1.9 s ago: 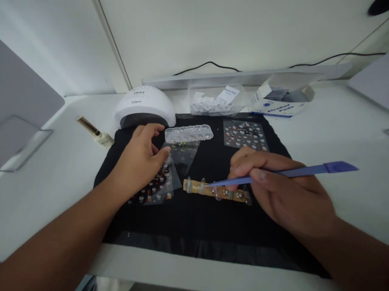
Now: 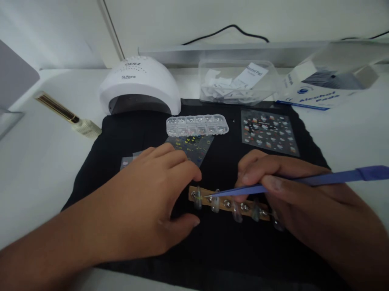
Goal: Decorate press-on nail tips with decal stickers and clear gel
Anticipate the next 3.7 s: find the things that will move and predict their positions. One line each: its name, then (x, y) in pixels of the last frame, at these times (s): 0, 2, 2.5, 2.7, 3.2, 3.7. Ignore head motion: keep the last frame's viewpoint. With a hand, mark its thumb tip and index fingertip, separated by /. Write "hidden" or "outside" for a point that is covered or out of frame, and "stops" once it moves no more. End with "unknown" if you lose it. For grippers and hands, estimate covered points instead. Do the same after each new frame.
purple tweezers: (304, 182) hidden (339, 162) (341, 162) outside hidden
left hand: (188, 207)/(199, 187) (186, 189)/(212, 206) (189, 189)/(213, 207) (190, 190)/(214, 208) (160, 151)/(170, 140) (192, 158)/(179, 128)

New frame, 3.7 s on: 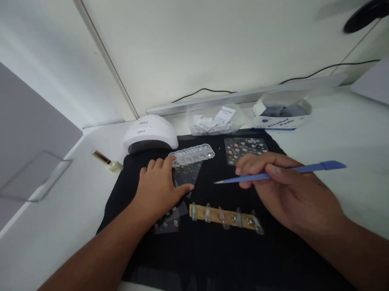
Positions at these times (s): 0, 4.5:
purple tweezers: (281, 172) (285, 237)
clear sheet of yellow and blue heart decals: (186, 173) (217, 215)
left hand: (188, 182)/(176, 159) (207, 225)/(214, 214)
right hand: (265, 162)/(254, 171) (314, 245)/(267, 234)

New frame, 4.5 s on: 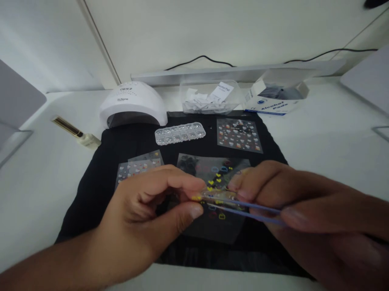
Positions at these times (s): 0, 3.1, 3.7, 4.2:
purple tweezers: hidden (294, 222) hidden (350, 190)
clear sheet of yellow and blue heart decals: (213, 194) (210, 193) (172, 153) (166, 148)
small yellow patterned decal: (198, 197) (195, 200) (213, 179) (223, 196)
left hand: (196, 203)/(208, 192) (199, 204)/(206, 195) (168, 153)/(164, 144) (194, 195)/(194, 172)

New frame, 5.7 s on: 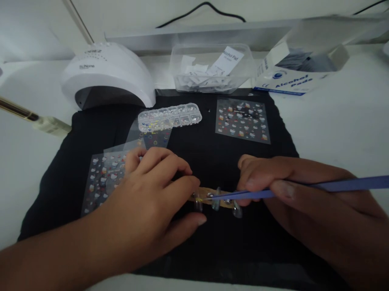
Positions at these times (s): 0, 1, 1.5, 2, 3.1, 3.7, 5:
purple tweezers: (310, 189) (304, 185) (303, 185) (295, 184) (308, 181) (278, 182) (303, 177)
left hand: (196, 202)/(197, 190) (195, 206)/(199, 187) (193, 220)/(199, 200) (171, 205)/(182, 193) (178, 220)/(191, 216) (160, 207)/(174, 195) (164, 221)/(189, 218)
right hand: (260, 175)/(251, 189) (266, 176)/(248, 189) (264, 175)/(249, 186) (255, 172)/(251, 190) (258, 173)/(244, 185) (258, 171)/(248, 178) (254, 171)/(243, 182)

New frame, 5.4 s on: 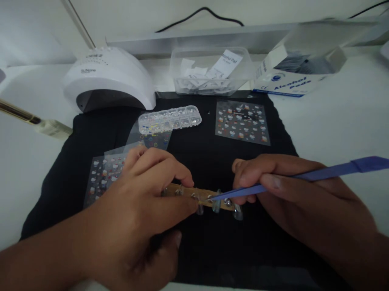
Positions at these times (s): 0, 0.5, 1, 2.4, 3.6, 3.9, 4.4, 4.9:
purple tweezers: (301, 179) (299, 179) (299, 178) (313, 162) (347, 148) (348, 147) hidden hidden
clear sheet of yellow and blue heart decals: (150, 138) (150, 138) (150, 138) (150, 138) (150, 138) (155, 145) hidden hidden
small yellow patterned decal: (200, 201) (200, 201) (200, 202) hidden (210, 211) (210, 211) hidden hidden
left hand: (165, 223)/(193, 218) (166, 224)/(190, 218) (170, 223)/(200, 213) (177, 202)/(210, 199) (139, 129)/(134, 107) (156, 138)/(150, 111) (165, 170)/(158, 142) (228, 255)/(248, 207)
right hand: (257, 174)/(245, 186) (254, 170)/(242, 180) (255, 172)/(243, 184) (284, 147)/(270, 163) (311, 128)/(290, 145) (316, 127)/(289, 141) unknown

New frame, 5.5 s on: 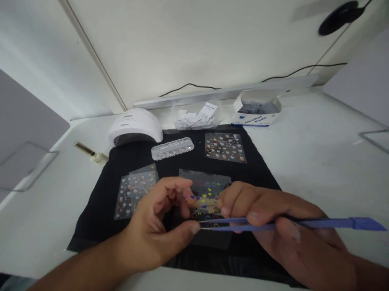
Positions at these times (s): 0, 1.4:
purple tweezers: (289, 225) (262, 222)
clear sheet of yellow and blue heart decals: (205, 206) (201, 195)
left hand: (196, 223)/(194, 184) (188, 204)/(197, 198)
right hand: (290, 221)/(253, 226) (275, 231)/(249, 219)

